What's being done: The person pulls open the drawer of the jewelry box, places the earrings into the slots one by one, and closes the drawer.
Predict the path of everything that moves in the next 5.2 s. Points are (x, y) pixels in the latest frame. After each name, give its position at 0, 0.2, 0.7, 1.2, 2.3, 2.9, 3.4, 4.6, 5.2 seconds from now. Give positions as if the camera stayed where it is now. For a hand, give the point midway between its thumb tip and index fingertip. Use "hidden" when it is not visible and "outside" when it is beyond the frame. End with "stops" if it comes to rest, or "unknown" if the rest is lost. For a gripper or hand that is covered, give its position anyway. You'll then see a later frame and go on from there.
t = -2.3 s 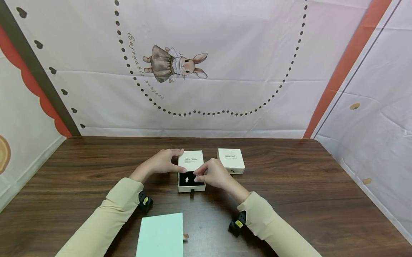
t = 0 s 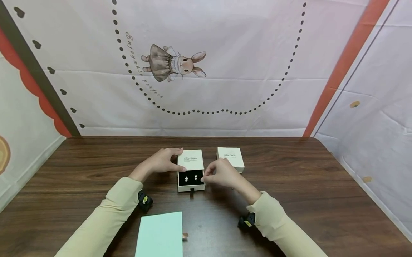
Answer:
right hand: (200, 181) (203, 185) (202, 187) (202, 185) (198, 179) (197, 176) (198, 174) (198, 169) (198, 169)

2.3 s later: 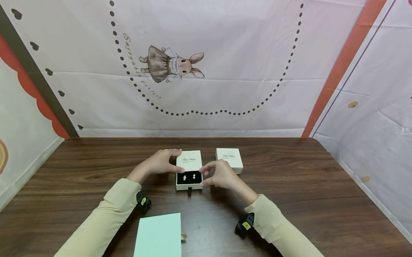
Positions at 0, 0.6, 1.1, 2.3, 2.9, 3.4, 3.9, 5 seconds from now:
left hand: (181, 160) (180, 160) (181, 161) (180, 160) (180, 160) (182, 159) (195, 154) unknown
right hand: (197, 180) (196, 177) (196, 175) (197, 170) (197, 170) (202, 169) (217, 166) (235, 173)

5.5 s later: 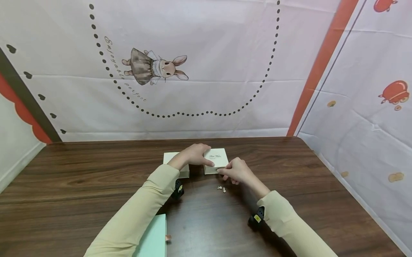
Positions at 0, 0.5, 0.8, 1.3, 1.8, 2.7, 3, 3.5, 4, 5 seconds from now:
right hand: (218, 175) (216, 175) (216, 176) (216, 176) (216, 176) (219, 183) (219, 184) (219, 187) (220, 189) (221, 192)

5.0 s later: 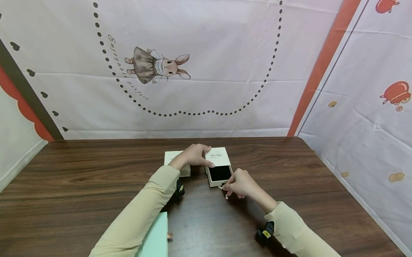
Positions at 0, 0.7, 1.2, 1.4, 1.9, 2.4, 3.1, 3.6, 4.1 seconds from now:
small stud earring: (227, 196) (226, 196) (228, 195) (228, 193) (230, 190) (230, 189) (228, 182) (225, 177) (222, 173)
right hand: (222, 191) (224, 197) (227, 197) (227, 195) (231, 192) (229, 192) (226, 185) (224, 179) (220, 176)

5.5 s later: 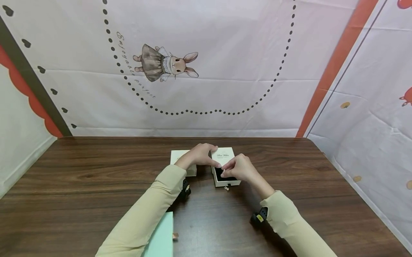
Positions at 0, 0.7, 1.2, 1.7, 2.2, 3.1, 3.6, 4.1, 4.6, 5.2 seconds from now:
right hand: (220, 174) (218, 177) (218, 176) (218, 177) (220, 176) (228, 186) (228, 190) (226, 191) (225, 194) (228, 196)

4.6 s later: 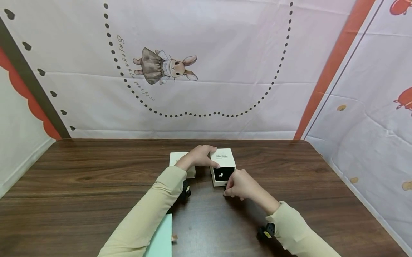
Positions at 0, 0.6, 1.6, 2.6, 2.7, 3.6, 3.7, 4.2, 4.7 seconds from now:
small stud earring: (225, 192) hidden (230, 189) (230, 174) stops
right hand: (224, 196) (227, 197) (226, 191) (227, 176) stops

